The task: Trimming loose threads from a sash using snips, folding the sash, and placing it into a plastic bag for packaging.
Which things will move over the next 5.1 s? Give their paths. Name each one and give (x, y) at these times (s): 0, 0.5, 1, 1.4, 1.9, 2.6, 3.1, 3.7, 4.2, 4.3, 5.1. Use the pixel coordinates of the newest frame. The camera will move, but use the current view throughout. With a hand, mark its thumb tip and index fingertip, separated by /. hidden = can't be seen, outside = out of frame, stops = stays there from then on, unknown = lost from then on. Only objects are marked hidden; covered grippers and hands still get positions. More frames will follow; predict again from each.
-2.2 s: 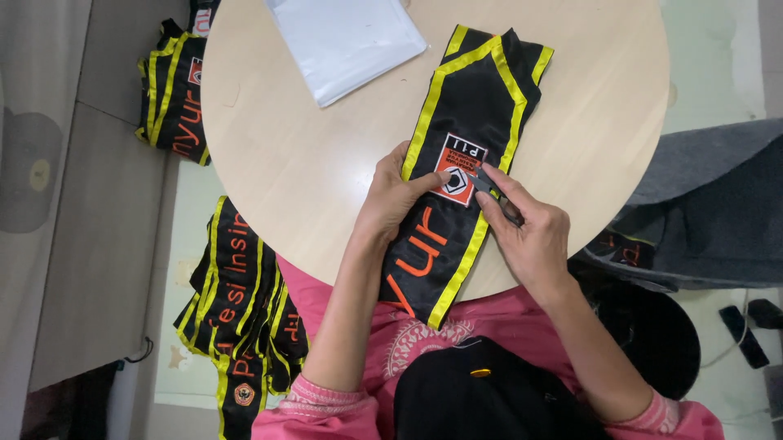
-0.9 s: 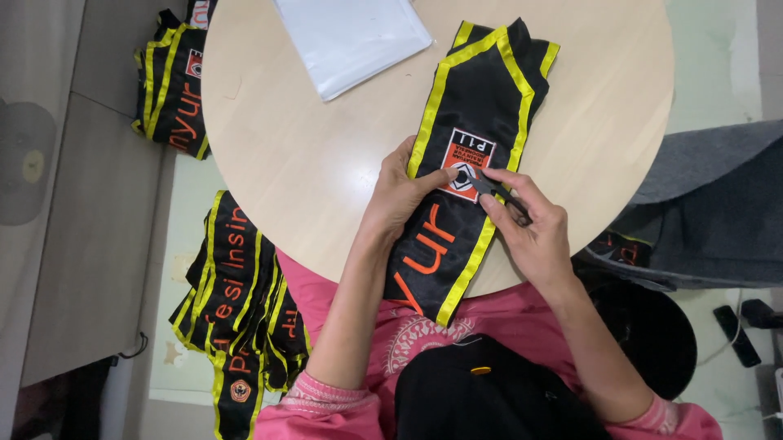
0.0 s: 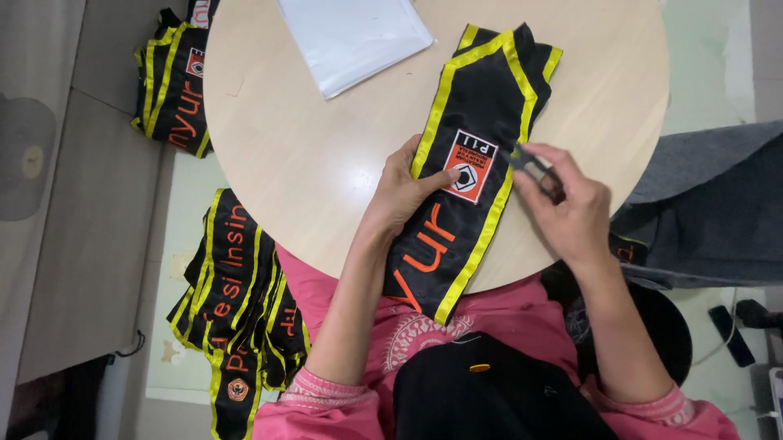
black sash with yellow trim and orange lettering: (466, 171) (459, 186) (433, 189) (434, 189) (436, 183) stops
black thread snips: (533, 170) (549, 162) (587, 148) (631, 156) (631, 156) (631, 156) (631, 156) (631, 156) (631, 156) (631, 156) (612, 149)
left hand: (472, 175)/(456, 148) (458, 191)/(449, 163) (421, 187)/(413, 159) (419, 195)/(399, 159) (423, 187)/(425, 123) (498, 184)/(480, 146) (498, 176)/(488, 150) (485, 176)/(487, 151) (490, 183)/(504, 163) (500, 187)/(506, 160) (518, 150)/(508, 154)
right hand: (512, 180)/(521, 149) (535, 163)/(544, 146) (578, 150)/(590, 133) (503, 154)/(524, 129) (523, 194)/(529, 184) (523, 305)/(519, 303) (554, 146)/(557, 144) (555, 150)/(559, 148) (576, 149)/(576, 157) (567, 148)/(572, 157) (593, 143)/(606, 135)

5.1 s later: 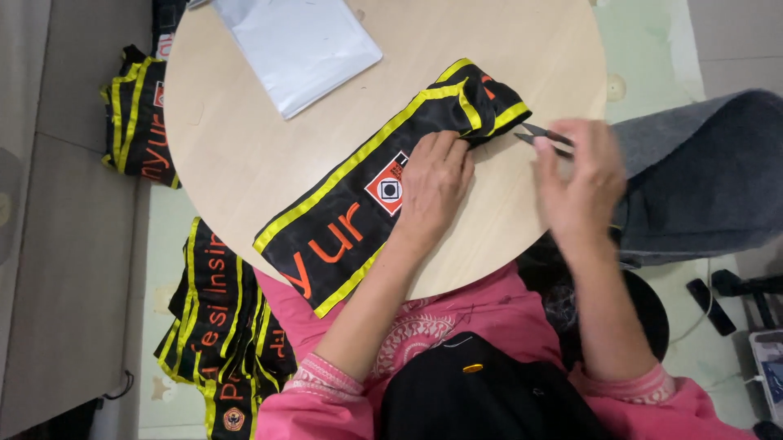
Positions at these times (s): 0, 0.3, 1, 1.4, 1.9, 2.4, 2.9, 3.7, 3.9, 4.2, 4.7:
black sash with yellow trim and orange lettering: (391, 187) (391, 180) (387, 178) (386, 178) (386, 179) (392, 181) (389, 183) (392, 177) stops
black thread snips: (551, 142) (548, 145) (504, 163) (512, 157) (559, 118) (563, 131) (563, 131) (563, 131) (557, 121) (571, 129) (602, 132)
left hand: (470, 151)/(462, 155) (469, 144)/(464, 147) (469, 147)/(469, 145) (469, 147)/(469, 146) (479, 173)/(466, 181) (465, 167)/(471, 145) (463, 198)/(464, 169) (357, 173)/(360, 154) (363, 164)/(362, 162) (344, 161)/(350, 169) (339, 173)/(350, 170)
right hand: (536, 138)/(547, 129) (541, 151)/(552, 126) (483, 163)/(498, 145) (497, 149)/(502, 140) (544, 116)/(557, 108) (521, 160)/(528, 155) (448, 172)/(431, 143) (444, 151)/(426, 132) (539, 121)/(548, 94) (552, 135)/(566, 102) (578, 133)/(593, 120)

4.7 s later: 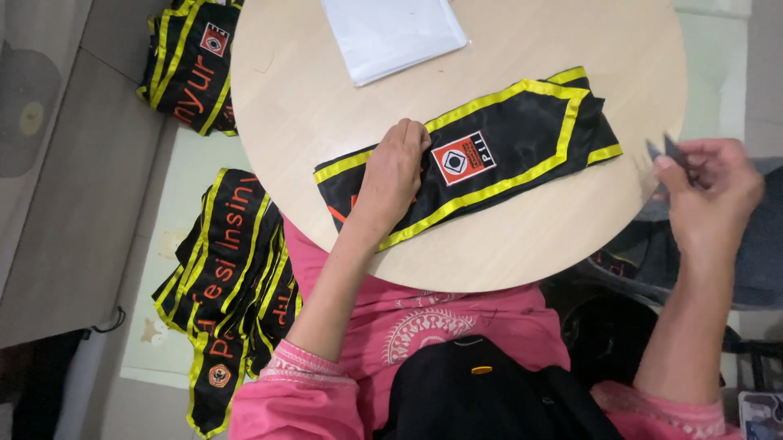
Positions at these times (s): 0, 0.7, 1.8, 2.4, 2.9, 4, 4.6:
black sash with yellow trim and orange lettering: (464, 159) (463, 158) (476, 179) (461, 179) (581, 132) (563, 214) (585, 266)
black thread snips: (675, 163) (463, 154) (517, 65) (534, 67) stops
left hand: (406, 150)/(421, 149) (425, 142)/(422, 147) (431, 196)/(429, 161) (364, 212)/(295, 169) (573, 172)/(511, 122) (518, 224)/(502, 213) (517, 246)/(526, 224)
right hand: (656, 159)/(675, 149) (443, 164)/(448, 144) (502, 72)/(510, 52) (399, 195)/(420, 141) (456, 194)/(485, 173) (530, 200)/(524, 192) (541, 195)/(542, 203)

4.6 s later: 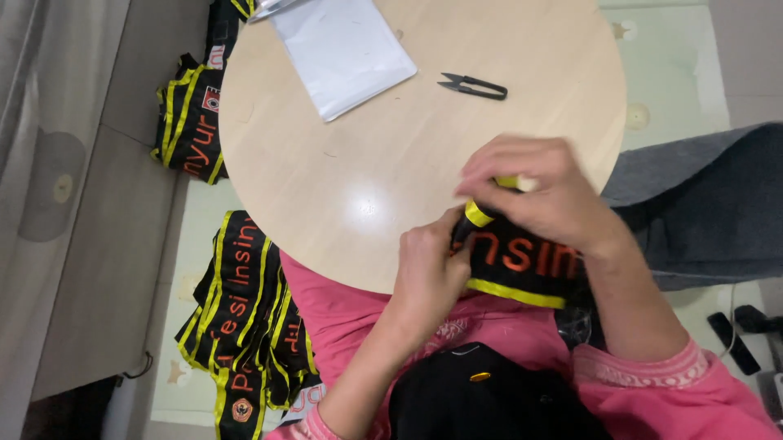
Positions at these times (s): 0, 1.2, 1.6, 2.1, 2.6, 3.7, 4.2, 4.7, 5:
black sash with yellow trim and orange lettering: (520, 251) (419, 174) stops
black thread snips: (473, 87) (494, 132) (516, 181) (533, 241) (510, 239) (514, 220) (507, 219) (522, 211) (539, 225)
left hand: (468, 242)/(472, 221) (454, 216)/(459, 196) (453, 217)/(458, 197) (451, 218)/(456, 194) (455, 220)/(459, 196) (455, 219)/(460, 197) (456, 217)/(459, 198) (455, 220)/(460, 197) (455, 219)/(467, 191)
right hand: (459, 191)/(462, 198) (492, 153)/(506, 132) (520, 198)/(525, 178) (530, 250)/(528, 223) (500, 246)/(499, 222) (480, 212)/(485, 213) (475, 214)/(480, 214) (495, 213)/(500, 223) (505, 223)/(508, 236)

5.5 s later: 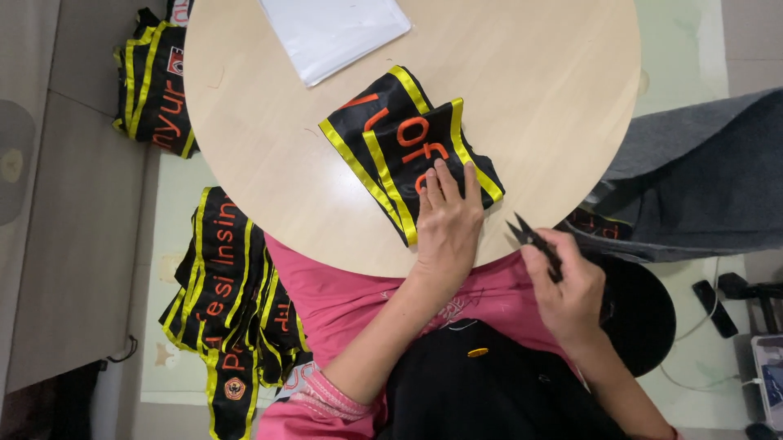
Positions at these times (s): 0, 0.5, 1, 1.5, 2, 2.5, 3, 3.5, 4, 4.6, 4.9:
black sash with yellow trim and orange lettering: (410, 152) (408, 151) (408, 151) (408, 150) (409, 151) (499, 175) (488, 245) (550, 281) (503, 363) (528, 373) (529, 372)
black thread snips: (536, 246) (521, 220) (513, 219) (510, 214) (570, 163) (554, 149) (539, 136) stops
left hand: (452, 195)/(470, 167) (453, 198)/(467, 168) (454, 198)/(466, 168) (455, 199)/(465, 168) (452, 198)/(464, 167) (441, 184)/(422, 154) (408, 229)/(421, 219) (274, 289)/(320, 291) (460, 349)/(446, 319) (487, 354)/(476, 330) (489, 341)/(484, 328)
right hand: (521, 246)/(527, 235) (512, 226)/(522, 212) (504, 224)/(514, 210) (499, 221)/(508, 207) (555, 169)/(564, 162) (532, 135)/(531, 110) (545, 252)/(526, 163) (590, 288)/(583, 234) (560, 367)/(556, 333) (569, 398)/(569, 356) (569, 366)/(573, 342)

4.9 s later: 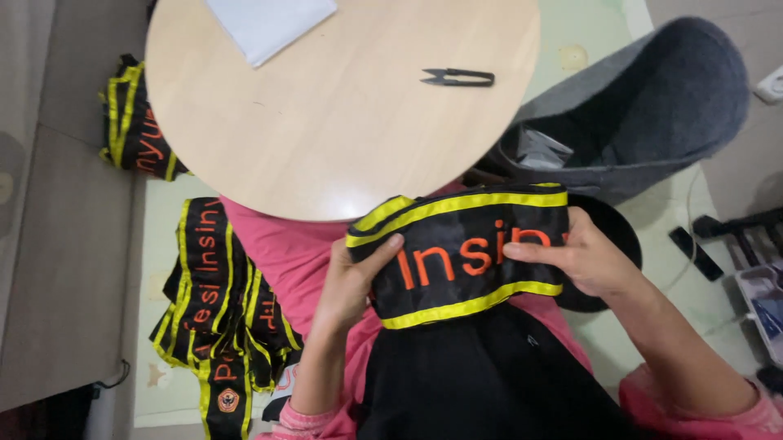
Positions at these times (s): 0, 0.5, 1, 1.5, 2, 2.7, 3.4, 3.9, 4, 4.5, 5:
black sash with yellow trim and orange lettering: (459, 257) (433, 296) (429, 207) (432, 161) (428, 148) (340, 95) (413, 131) (437, 121) (436, 86) (411, 49) (406, 46)
single clear plastic bag: hidden hidden hidden outside outside (267, 8) outside (316, 7) (322, 9) (331, 47) (331, 47)
left hand: (412, 225)/(410, 220) (421, 267)/(423, 249) (396, 174)/(379, 162) (294, 44)/(289, 34) (280, 24)/(279, 19) (293, 49)/(300, 37) outside (338, 20)/(360, 4) (354, 25)/(367, 15) outside outside
right hand: (498, 249)/(498, 227) (446, 309)/(414, 276) (426, 186)/(407, 161) (432, 144)/(432, 133) (430, 131)/(429, 125) (332, 72)/(346, 51) (411, 114)/(407, 112) (441, 93)/(435, 88) (444, 65)/(442, 62) (420, 29)/(427, 20) (419, 23)/(429, 14)

